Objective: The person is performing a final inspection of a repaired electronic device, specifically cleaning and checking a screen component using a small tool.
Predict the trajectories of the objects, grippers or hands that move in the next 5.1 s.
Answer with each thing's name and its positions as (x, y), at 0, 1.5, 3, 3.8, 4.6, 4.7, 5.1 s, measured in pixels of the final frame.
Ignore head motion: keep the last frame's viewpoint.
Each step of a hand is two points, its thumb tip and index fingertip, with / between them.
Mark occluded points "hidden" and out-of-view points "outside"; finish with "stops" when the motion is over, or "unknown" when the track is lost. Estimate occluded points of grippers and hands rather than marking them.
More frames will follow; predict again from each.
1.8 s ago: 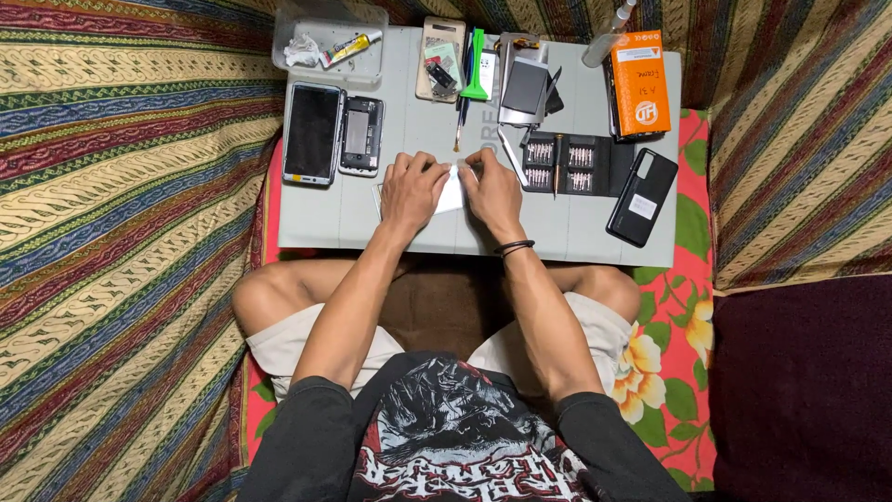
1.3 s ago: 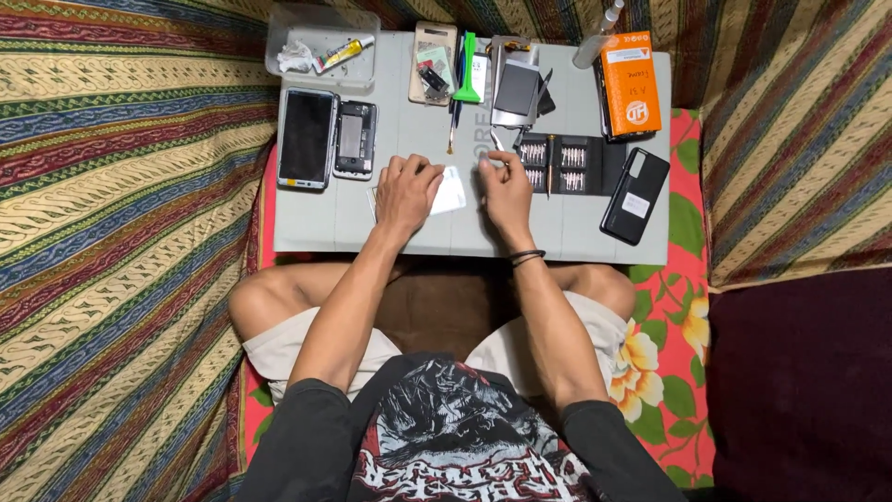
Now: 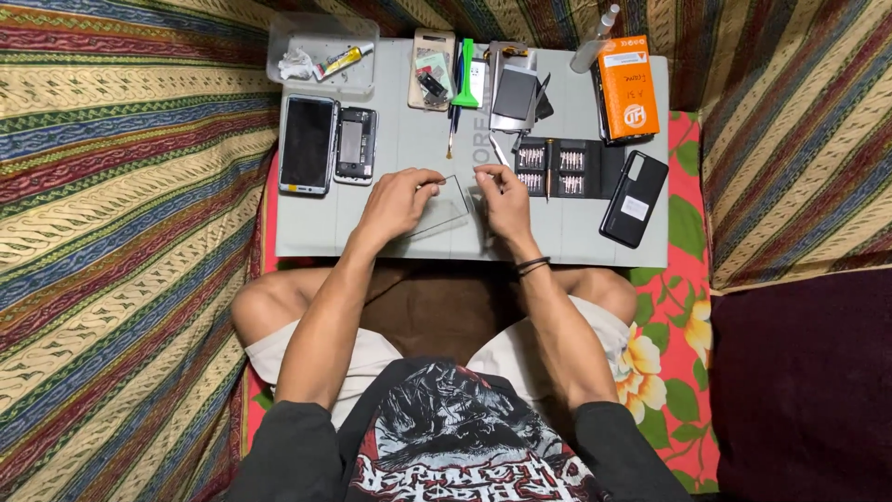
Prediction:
clear phone screen glass with black border: (424, 209) (449, 198) (427, 224) (412, 216) (410, 238) stops
small thin scraping tool: (477, 173) (531, 315) (523, 306) (528, 308) (516, 324) stops
left hand: (433, 188)/(443, 183) (352, 192)/(292, 130) (377, 223)/(396, 166) (356, 209)/(372, 157) (354, 243)/(363, 176) stops
right hand: (476, 178)/(474, 174) (517, 230)/(508, 233) (531, 210)/(503, 235) (531, 225)/(521, 204) (518, 249)/(521, 237) (519, 252)/(523, 237) (517, 258)/(521, 245)

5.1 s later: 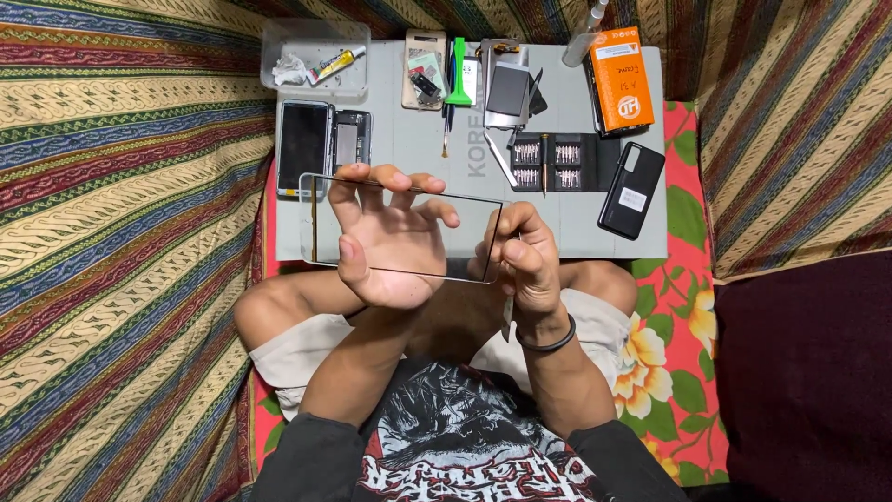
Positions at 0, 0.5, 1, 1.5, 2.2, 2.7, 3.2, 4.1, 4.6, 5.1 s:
clear phone screen glass with black border: (400, 229) (402, 228) (428, 217) (454, 219) (461, 206) (469, 201) (456, 206) (460, 196) (479, 237) (447, 195)
small thin scraping tool: (507, 314) (509, 312) (510, 312) (525, 312) (510, 309) (509, 304) (504, 306) (501, 295) (530, 266) (522, 325)
left hand: (343, 237)/(352, 167) (349, 235)/(362, 164) (395, 220)/(412, 159) (441, 196)/(480, 166) (453, 215)/(454, 232) (472, 218)/(443, 172) (455, 160)/(394, 86) (480, 225)/(453, 182) (476, 232)/(472, 244) (438, 184)/(446, 196)
right hand: (507, 244)/(512, 231) (507, 240)/(508, 230) (514, 223)/(500, 237) (473, 250)/(486, 239) (494, 223)/(481, 240) (502, 217)/(489, 236) (493, 225)/(487, 243) (496, 213)/(484, 233) (509, 174)/(502, 198) (464, 265)/(464, 254)

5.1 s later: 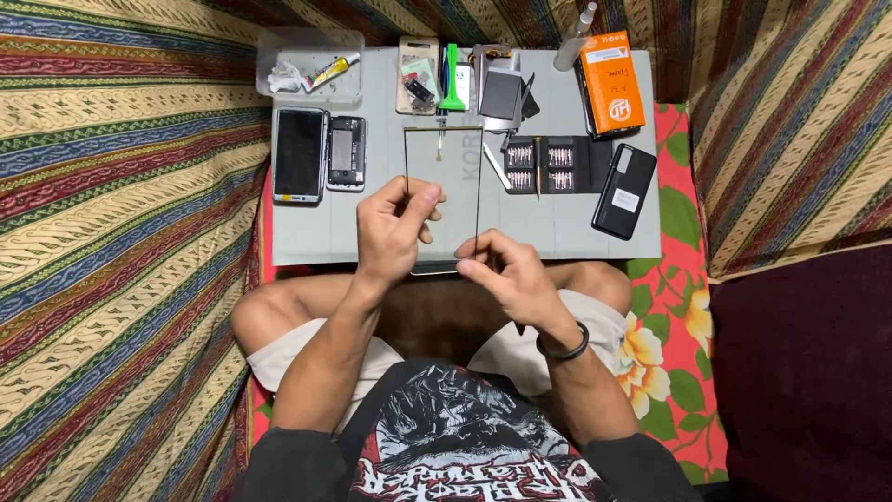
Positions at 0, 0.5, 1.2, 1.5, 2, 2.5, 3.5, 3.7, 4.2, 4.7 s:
clear phone screen glass with black border: (442, 198) (474, 224) (478, 211) (480, 212) (470, 204) (461, 200) (465, 206) (424, 179) (478, 196) (479, 204)
small thin scraping tool: (519, 325) (528, 282) (537, 306) (532, 302) hidden hidden (526, 288) (523, 295) (517, 312) (522, 318)
left hand: (432, 187)/(440, 199) (463, 217)/(466, 228) (468, 204)/(474, 214) (468, 206)/(472, 216) (461, 197)/(465, 209) (451, 192)/(458, 203) (457, 197)/(459, 211) (419, 174)/(425, 186) (410, 174)/(396, 187) (423, 158)/(430, 151)
right hand: (460, 267)/(459, 256) (505, 190)/(493, 206) (507, 234)/(495, 227) (511, 221)/(494, 229) (499, 235)/(487, 228) (494, 233)/(480, 218) (485, 205)/(488, 224) (464, 279)/(465, 262) (480, 240)/(475, 229) (482, 246)/(476, 235)

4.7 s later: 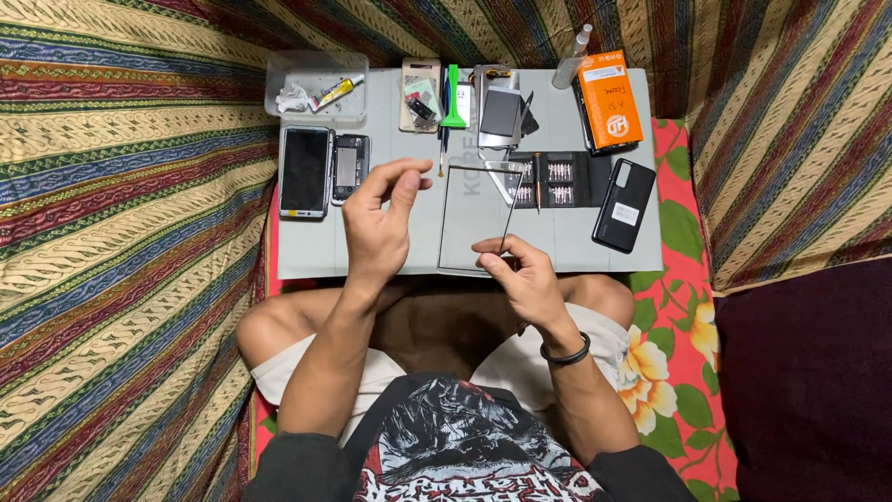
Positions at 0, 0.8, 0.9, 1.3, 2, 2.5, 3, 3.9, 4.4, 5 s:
clear phone screen glass with black border: (478, 218) (482, 222) (488, 217) (463, 242) (461, 251) (461, 248) (464, 249) (462, 249) (445, 230) (416, 227)
small thin scraping tool: (523, 329) (519, 332) (516, 329) (552, 295) (540, 292) (537, 290) (535, 291) (534, 290) (525, 268) (466, 206)
left hand: (422, 174)/(429, 167) (431, 169)/(460, 170) (456, 190)/(470, 176) (472, 217)/(477, 213) (474, 227)/(478, 224) (476, 226)/(478, 223) (480, 229)/(479, 229) (479, 230)/(478, 230) (456, 209)/(459, 204) (430, 209)/(436, 201)
right hand: (482, 258)/(476, 248) (484, 259)/(478, 252) (484, 258)/(478, 250) (520, 211)/(514, 200) (508, 211)/(503, 224) (509, 211)/(501, 214) (512, 215)/(504, 219) (512, 217)/(505, 219) (498, 190)/(500, 182) (468, 214)/(470, 200)

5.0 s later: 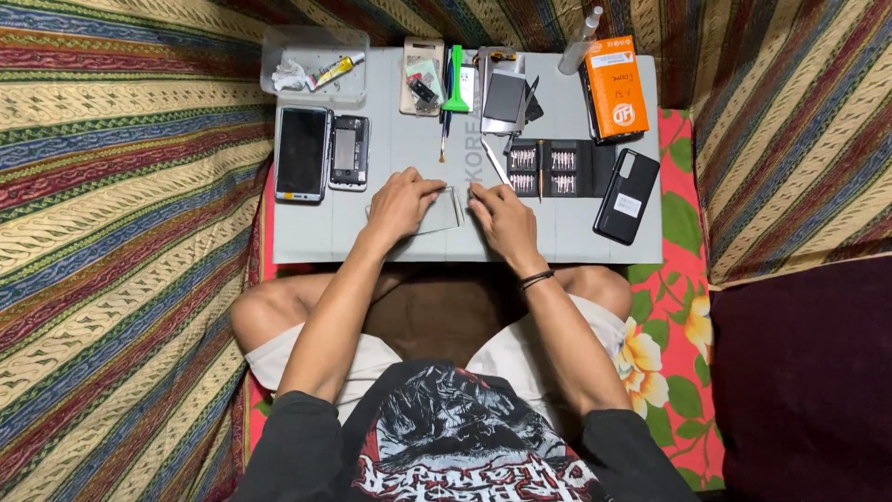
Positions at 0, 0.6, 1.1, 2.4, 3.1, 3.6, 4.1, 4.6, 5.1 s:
right hand: (472, 202)/(473, 188) (463, 212)/(461, 205) (459, 208)/(458, 201) (459, 205)/(458, 199) (459, 205)/(461, 203) (461, 205)/(461, 203) (461, 204)/(462, 202) (461, 207)/(463, 206) (462, 209)/(466, 208)

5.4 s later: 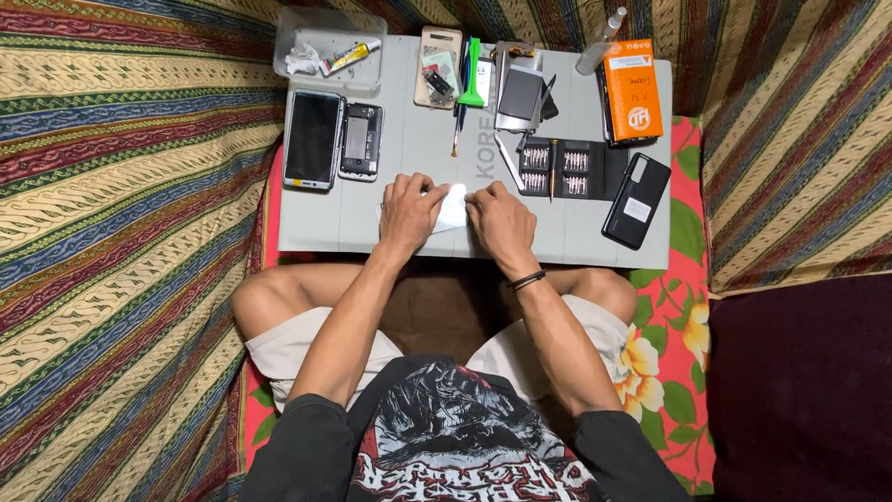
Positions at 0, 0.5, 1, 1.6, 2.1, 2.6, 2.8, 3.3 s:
small thin scraping tool: (468, 199) (468, 195) (467, 193) (466, 190) (468, 186) (465, 188) (469, 188) (498, 192)
left hand: (444, 193)/(447, 192) (445, 193)/(446, 193) (444, 194)/(446, 193) (443, 194)/(446, 193) (440, 193)/(446, 189) (463, 187)/(462, 181) (459, 184)/(458, 183) (400, 147)/(396, 108)
right hand: (472, 204)/(475, 204) (471, 203)/(473, 203) (470, 201)/(472, 199) (470, 197)/(470, 194) (473, 189)/(472, 181) (469, 199)/(473, 192) (474, 195)/(476, 190) (487, 186)/(493, 181)

